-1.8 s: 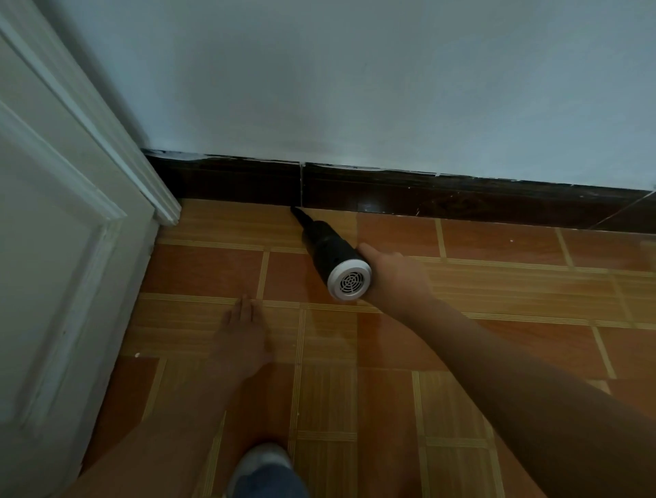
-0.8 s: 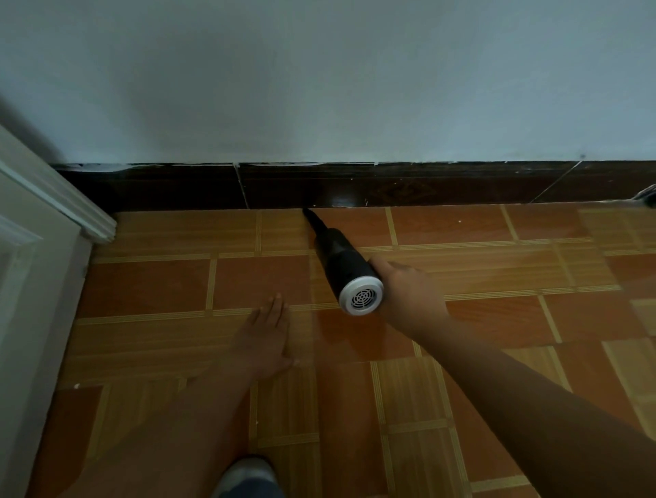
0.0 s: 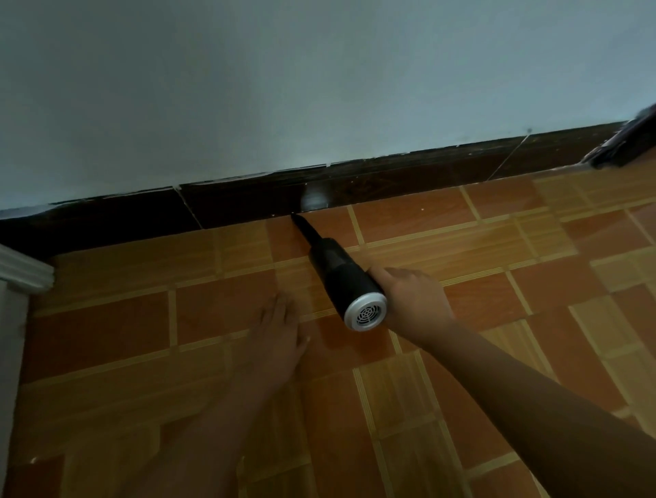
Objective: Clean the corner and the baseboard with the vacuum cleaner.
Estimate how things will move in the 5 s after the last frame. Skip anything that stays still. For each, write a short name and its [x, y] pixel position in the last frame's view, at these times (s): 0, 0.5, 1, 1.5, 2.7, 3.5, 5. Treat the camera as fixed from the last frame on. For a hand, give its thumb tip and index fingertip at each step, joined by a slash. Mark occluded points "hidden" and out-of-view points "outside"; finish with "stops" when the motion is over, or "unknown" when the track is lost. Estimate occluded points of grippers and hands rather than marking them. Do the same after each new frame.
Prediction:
black handheld vacuum cleaner: [343, 279] [366, 276] [400, 264] [412, 264] [436, 261] [477, 276] [511, 255]
left hand: [310, 325]/[295, 288] [342, 304]/[323, 275] [342, 309]/[325, 278] [360, 294]/[333, 272] [412, 295]/[391, 268] stops
right hand: [364, 304]/[370, 285] [395, 300]/[395, 277] [418, 276]/[413, 253] [438, 285]/[436, 260] [459, 285]/[465, 266] [497, 310]/[509, 286] [514, 288]/[523, 273]

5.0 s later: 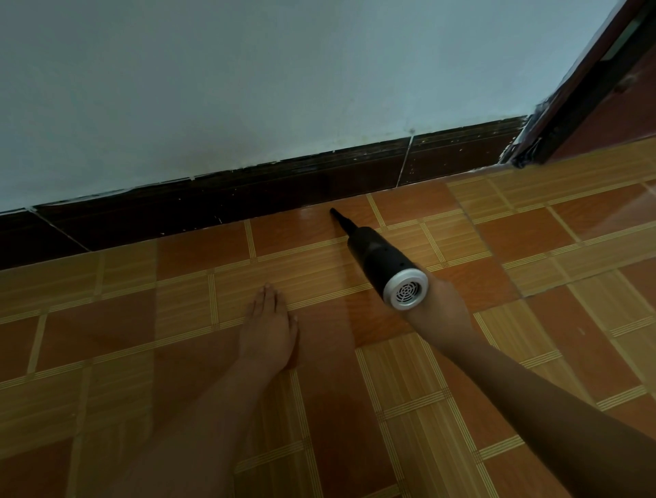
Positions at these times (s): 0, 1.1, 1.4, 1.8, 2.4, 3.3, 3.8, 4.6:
black handheld vacuum cleaner: [380, 259] [405, 240] [389, 238] [403, 235] [442, 226] [460, 226] [449, 225] [468, 226]
left hand: [294, 307]/[278, 281] [308, 309]/[309, 275] [310, 308]/[309, 275] [310, 310]/[309, 277] [355, 303]/[348, 274] [363, 304]/[349, 276] [363, 303]/[349, 274] [378, 302]/[369, 272]
right hand: [383, 294]/[396, 278] [398, 275]/[402, 265] [382, 275]/[385, 268] [394, 268]/[398, 258] [428, 256]/[437, 245] [444, 252]/[450, 244] [433, 252]/[441, 243] [451, 252]/[457, 242]

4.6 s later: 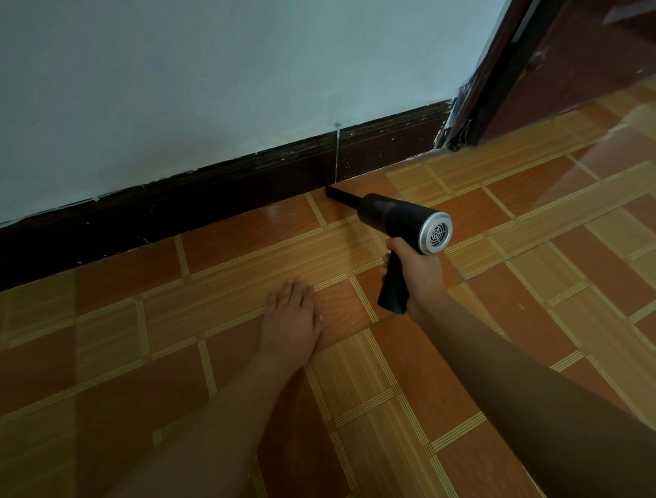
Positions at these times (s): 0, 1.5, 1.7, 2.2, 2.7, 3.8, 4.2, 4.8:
black handheld vacuum cleaner: [397, 218] [428, 210] [435, 208] [470, 198] [471, 196] [459, 202] [443, 202] [411, 209]
left hand: [321, 306]/[311, 275] [350, 279]/[329, 285] [351, 276]/[337, 264] [359, 274]/[343, 257] [361, 274]/[342, 259] [357, 277]/[345, 254] [334, 288]/[325, 258] [298, 302]/[285, 272]
right hand: [383, 246]/[390, 235] [415, 235]/[417, 228] [421, 232]/[425, 223] [453, 219]/[458, 213] [453, 216]/[454, 215] [444, 224]/[449, 218] [429, 226]/[436, 218] [398, 235]/[404, 226]

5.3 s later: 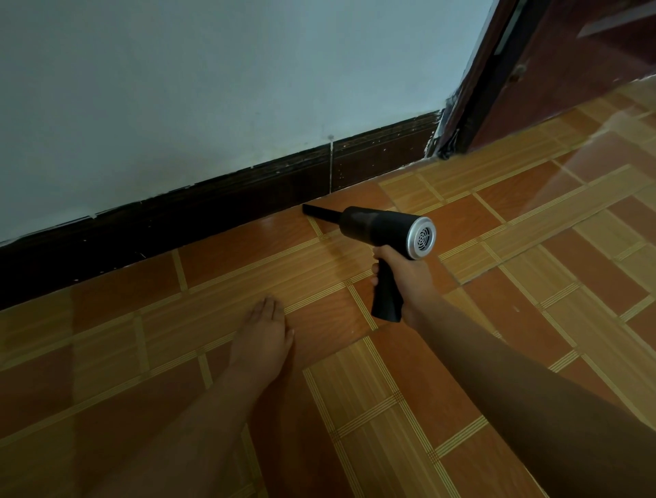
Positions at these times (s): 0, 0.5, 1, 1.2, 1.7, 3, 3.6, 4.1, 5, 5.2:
black handheld vacuum cleaner: [380, 228] [392, 225] [352, 233] [360, 231] [345, 234] [300, 244] [313, 238] [341, 163] [310, 141] [311, 145]
left hand: [295, 319]/[280, 286] [294, 319]/[279, 288] [284, 326]/[271, 292] [280, 326]/[267, 293] [272, 329]/[260, 297] [261, 340]/[255, 304] [259, 343]/[254, 306] [234, 280]/[230, 247] [198, 254]/[196, 215] [200, 255]/[197, 216]
right hand: [370, 255]/[373, 250] [379, 251]/[383, 241] [343, 264]/[346, 256] [350, 260]/[353, 254] [336, 264]/[339, 256] [295, 273]/[297, 271] [309, 258]/[314, 267] [377, 158]/[330, 206] [369, 126]/[328, 215] [370, 130]/[323, 218]

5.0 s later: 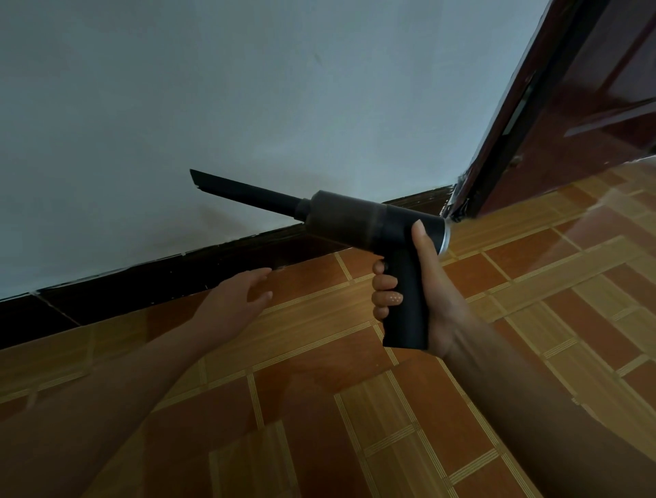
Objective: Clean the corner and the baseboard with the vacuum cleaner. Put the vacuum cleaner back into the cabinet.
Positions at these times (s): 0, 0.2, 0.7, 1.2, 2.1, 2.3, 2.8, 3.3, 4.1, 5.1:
black handheld vacuum cleaner: [375, 227] [375, 229] [380, 223] [437, 123] hidden hidden hidden hidden hidden hidden
left hand: [272, 289]/[270, 260] [273, 290]/[271, 261] [279, 241]/[259, 201] [240, 122]/[235, 102] unknown
right hand: [412, 222]/[383, 271] [412, 224]/[379, 273] [415, 219]/[366, 256] [495, 97]/[420, 167] unknown

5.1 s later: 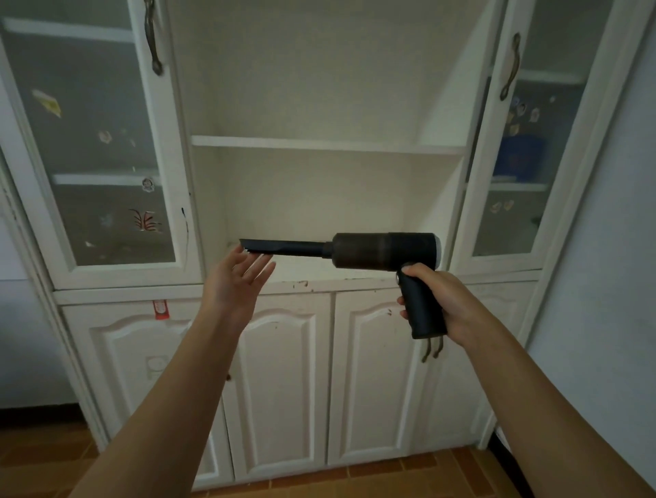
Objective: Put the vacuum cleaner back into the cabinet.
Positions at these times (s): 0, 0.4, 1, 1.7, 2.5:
black handheld vacuum cleaner: [381, 252] [364, 205] [342, 156] [346, 108] [346, 128]
left hand: [249, 256]/[250, 244] [247, 205]/[252, 202] [258, 158]/[254, 146] [273, 108]/[277, 106] [279, 135]/[278, 136]
right hand: [399, 270]/[396, 280] [382, 219]/[386, 230] [351, 172]/[355, 176] [358, 114]/[364, 115] [358, 126]/[365, 130]

